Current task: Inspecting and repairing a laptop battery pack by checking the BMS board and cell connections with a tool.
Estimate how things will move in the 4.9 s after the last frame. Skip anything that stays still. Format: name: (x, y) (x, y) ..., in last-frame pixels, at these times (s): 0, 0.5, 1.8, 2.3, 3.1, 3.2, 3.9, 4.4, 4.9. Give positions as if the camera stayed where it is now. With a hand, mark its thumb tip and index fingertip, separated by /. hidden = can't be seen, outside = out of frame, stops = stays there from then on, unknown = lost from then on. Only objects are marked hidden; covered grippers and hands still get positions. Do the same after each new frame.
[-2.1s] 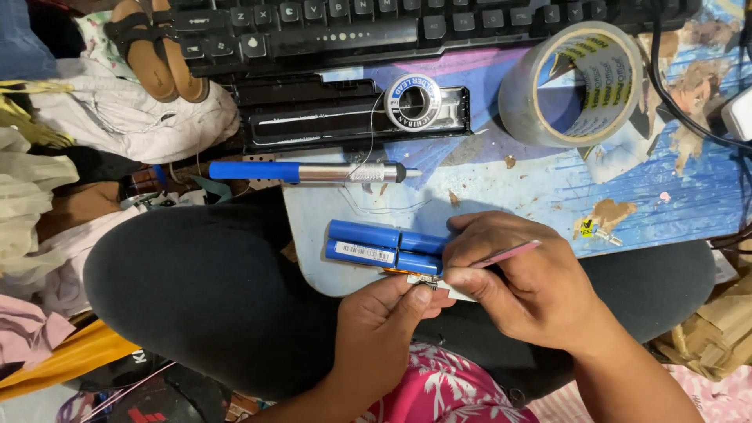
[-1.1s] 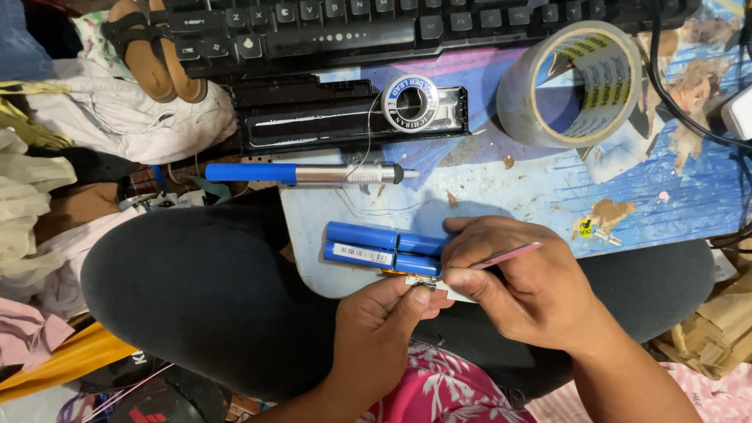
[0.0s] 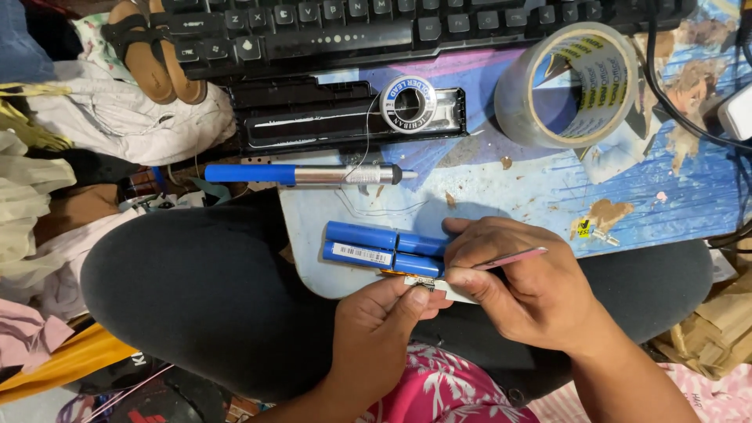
pink-handled metal tweezers: (495, 263) (526, 326) (506, 321) (504, 320) (498, 319) stops
right hand: (459, 276)/(453, 274) (469, 332)/(495, 310) (473, 314)/(482, 321) (471, 315)/(480, 319) (466, 310)/(475, 317) (470, 311)/(477, 316) (468, 309)/(478, 313) stops

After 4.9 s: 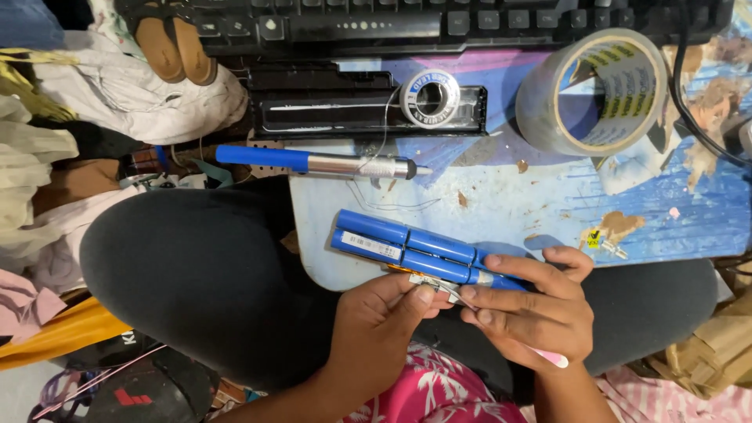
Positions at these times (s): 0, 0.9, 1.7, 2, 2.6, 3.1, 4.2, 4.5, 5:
right hand: (471, 307)/(480, 318) (472, 310)/(481, 322) (470, 308)/(479, 318) (471, 310)/(479, 318) (481, 313)/(496, 320) stops

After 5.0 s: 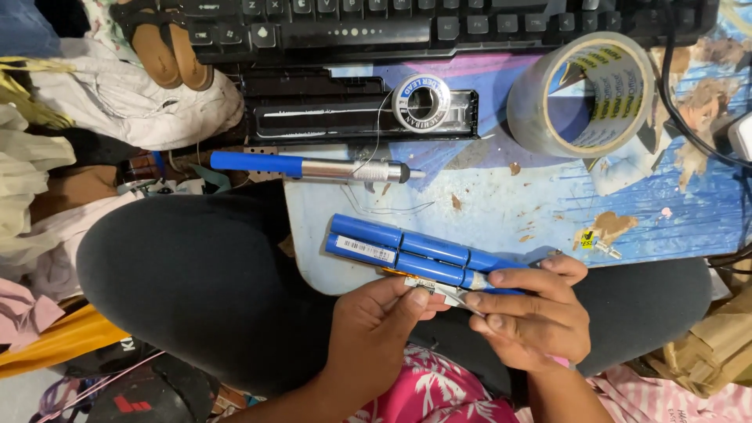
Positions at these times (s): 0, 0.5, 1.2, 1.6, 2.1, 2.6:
pink-handled metal tweezers: (505, 328) (504, 329) (506, 328) (507, 328) (488, 337) (476, 350)
right hand: (478, 316)/(490, 325) (479, 321)/(489, 329) (484, 316)/(490, 330) (482, 313)/(494, 325) (466, 317)/(484, 336) (455, 318)/(467, 346)

